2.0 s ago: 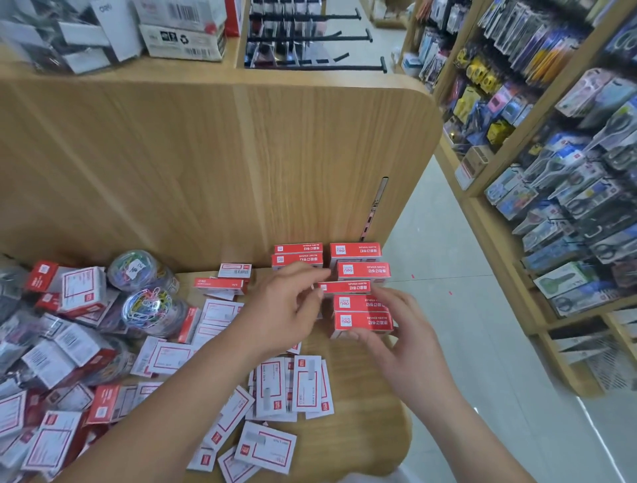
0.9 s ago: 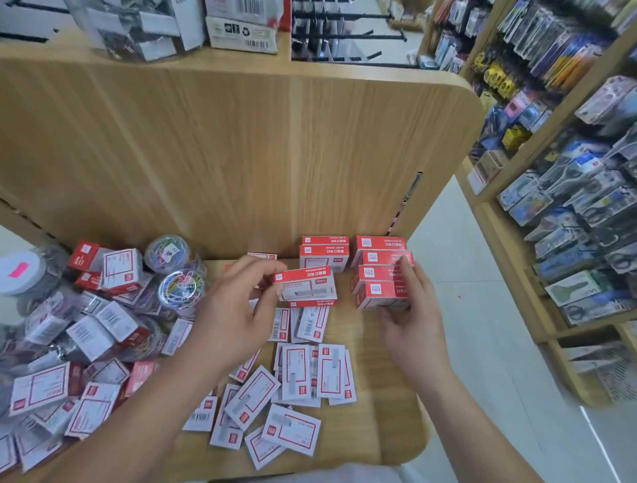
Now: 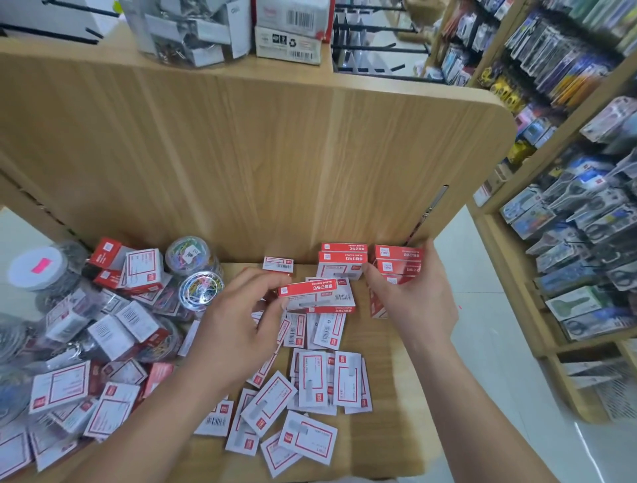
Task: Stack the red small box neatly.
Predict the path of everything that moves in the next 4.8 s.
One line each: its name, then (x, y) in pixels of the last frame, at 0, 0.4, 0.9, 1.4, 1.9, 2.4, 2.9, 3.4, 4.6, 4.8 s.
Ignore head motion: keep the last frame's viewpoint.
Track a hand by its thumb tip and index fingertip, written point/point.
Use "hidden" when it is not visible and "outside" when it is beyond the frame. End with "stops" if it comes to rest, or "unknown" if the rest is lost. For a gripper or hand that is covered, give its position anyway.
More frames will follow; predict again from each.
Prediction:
thick red staple box: (378, 304) (391, 304) (410, 304) stops
thick red staple box: (395, 280) (401, 282) (409, 285) stops
medium red staple box: (309, 293) (290, 290) (287, 288) (277, 293) (303, 292) (346, 287) (346, 283) (346, 282) (352, 283) (353, 291)
medium red staple box: (335, 298) (335, 298) (335, 298) (321, 296) (339, 275) (348, 273) (345, 268) (345, 267) (352, 267) (353, 277)
left hand: (282, 298)/(292, 280) (264, 297)/(272, 279) (261, 297)/(270, 278) (252, 301)/(261, 281) (274, 296)/(286, 279) (328, 287)/(337, 275) (333, 284)/(335, 279) (339, 285)/(333, 246) (345, 286)/(329, 245) (331, 307)/(320, 292)
right hand: (361, 261)/(415, 246) (340, 267)/(352, 241) (345, 260)/(347, 246) (328, 327)/(335, 310) (343, 282)/(357, 271) (362, 293)/(365, 278) (372, 283)/(369, 267) (370, 285)/(368, 270) (384, 285)/(403, 250) (386, 287)/(404, 252)

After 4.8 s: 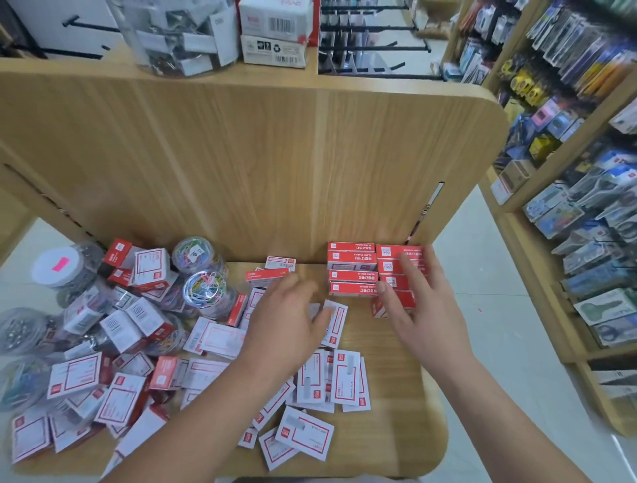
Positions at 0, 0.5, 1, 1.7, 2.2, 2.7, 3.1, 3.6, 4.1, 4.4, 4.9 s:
medium red staple box: (352, 276) (348, 284) (343, 265) stops
thin red and white staple box: (334, 324) (334, 324) (334, 324) (303, 287) (305, 284) (315, 264) (306, 276) (353, 279) (361, 268) (343, 264) (315, 266)
thin red and white staple box: hidden hidden hidden (313, 329) (313, 329) (313, 329) (313, 329) (317, 325) (291, 297) (292, 284) (310, 281)
left hand: (330, 304)/(319, 290) (345, 298)/(334, 290) (349, 323)/(330, 299) (310, 284)/(296, 290) (291, 284)/(299, 277) (284, 270)/(294, 256) (292, 279)/(296, 263) (330, 317)/(309, 311) (299, 313)/(285, 287) (291, 300)/(280, 271) (312, 289)/(297, 269)
right hand: (383, 285)/(404, 250) (358, 311)/(366, 286) (354, 287)/(356, 266) (358, 283)/(359, 266) (355, 283)/(360, 266) (325, 273)/(320, 266) (330, 280)/(328, 259) (364, 272)/(357, 247) (374, 270)/(379, 254) (355, 269)/(360, 254) (316, 290)/(316, 260)

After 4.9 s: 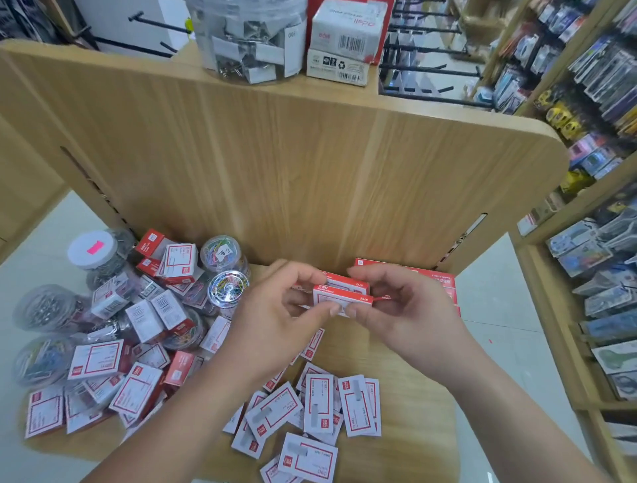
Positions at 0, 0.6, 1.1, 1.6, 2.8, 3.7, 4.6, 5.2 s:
thin red and white staple box: (347, 284) (403, 266) (388, 261) (329, 263) stops
thin red and white staple box: (341, 299) (395, 277) (382, 273) (325, 273) stops
tiny red and white staple box: (314, 275) (320, 277) (322, 318) (325, 350) stops
tiny red and white staple box: hidden hidden hidden hidden (299, 347) (288, 342) (315, 311) (341, 315)
left hand: (340, 306)/(328, 285) (315, 288)/(308, 272) (310, 315)/(308, 308) (310, 343)/(308, 308) (318, 273)/(315, 263) (302, 349)/(288, 347) (317, 324)/(316, 313) (313, 303)/(338, 305)
right hand: (346, 309)/(349, 278) (404, 287)/(408, 268) (391, 280)/(394, 260) (336, 279)/(330, 262) (381, 306)/(379, 301) (321, 353)/(327, 328) (336, 305)/(333, 286) (319, 325)/(328, 300)

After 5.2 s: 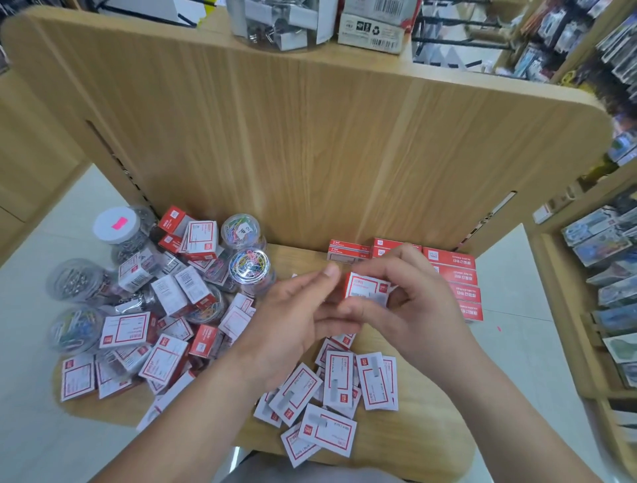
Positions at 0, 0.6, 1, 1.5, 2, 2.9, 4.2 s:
tiny red and white staple box: (367, 289) (350, 285) (349, 283) (336, 268) (319, 247) stops
thin red and white staple box: (338, 378) (338, 378) (338, 378) (338, 378) (338, 378) (338, 378) (341, 267)
thin red and white staple box: (373, 379) (373, 379) (373, 379) (373, 379) (373, 379) (371, 372) (407, 329)
left hand: (338, 277)/(360, 281) (327, 277)/(344, 270) (306, 281)/(323, 271) (327, 268)/(338, 258) (293, 246)/(295, 245) (316, 337)/(316, 337) (334, 269)/(341, 252)
right hand: (344, 299)/(351, 275) (359, 285)/(351, 272) (359, 281)/(352, 275) (355, 274)/(351, 270) (389, 278)/(386, 278) (359, 367)/(361, 344) (397, 334)/(404, 303)

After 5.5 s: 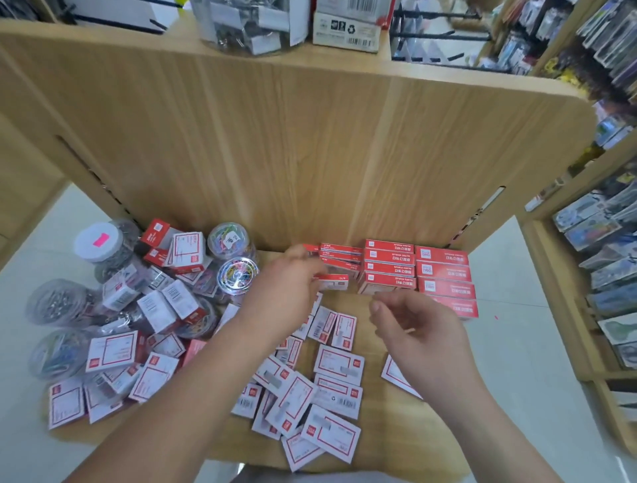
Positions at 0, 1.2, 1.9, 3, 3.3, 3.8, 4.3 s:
tiny red and white staple box: (343, 331) (343, 331) (343, 331) (343, 331) (343, 331) (346, 326) (358, 341)
thin red and white staple box: (332, 282) (338, 267) stops
thin red and white staple box: (398, 376) (399, 357) (363, 277) (339, 274) stops
thin red and white staple box: hidden hidden (308, 321) (341, 282) stops
left hand: (318, 279)/(326, 271) (343, 375)/(342, 343) (296, 332)/(302, 320) (324, 282)/(327, 278) (320, 291)/(318, 284) (316, 321)/(318, 305) (331, 353)/(334, 328)
right hand: (377, 306)/(374, 307) (416, 368)/(407, 347) (372, 285)/(363, 274) (363, 302)/(363, 300) (351, 311)/(350, 295) (355, 322)/(353, 308) (352, 357)/(351, 321)

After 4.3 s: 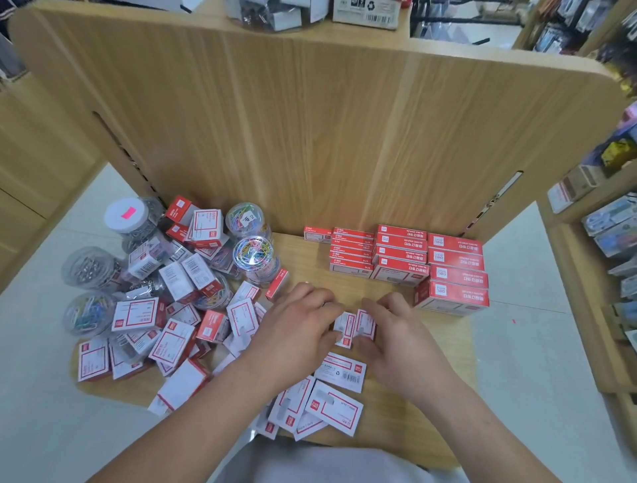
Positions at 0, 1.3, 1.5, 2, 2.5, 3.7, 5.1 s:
tiny red and white staple box: (365, 324) hidden hidden (408, 389) stops
thin red and white staple box: (334, 407) (353, 382) (373, 375) (426, 361) (401, 324) (401, 308) (369, 302)
thin red and white staple box: (340, 371) hidden hidden (359, 370) (346, 312) (358, 277) (346, 271)
left hand: (339, 332)/(343, 309) (357, 411)/(348, 374) (375, 415)/(363, 376) (362, 386)/(369, 358) (334, 332)/(337, 294) (359, 278)/(361, 274) (355, 310)/(365, 308)
right hand: (359, 339)/(360, 305) (375, 393)/(378, 376) (381, 380)/(380, 383) (428, 382)/(419, 346) (416, 336)/(415, 310) (420, 311)/(426, 295) (386, 319)/(390, 288)

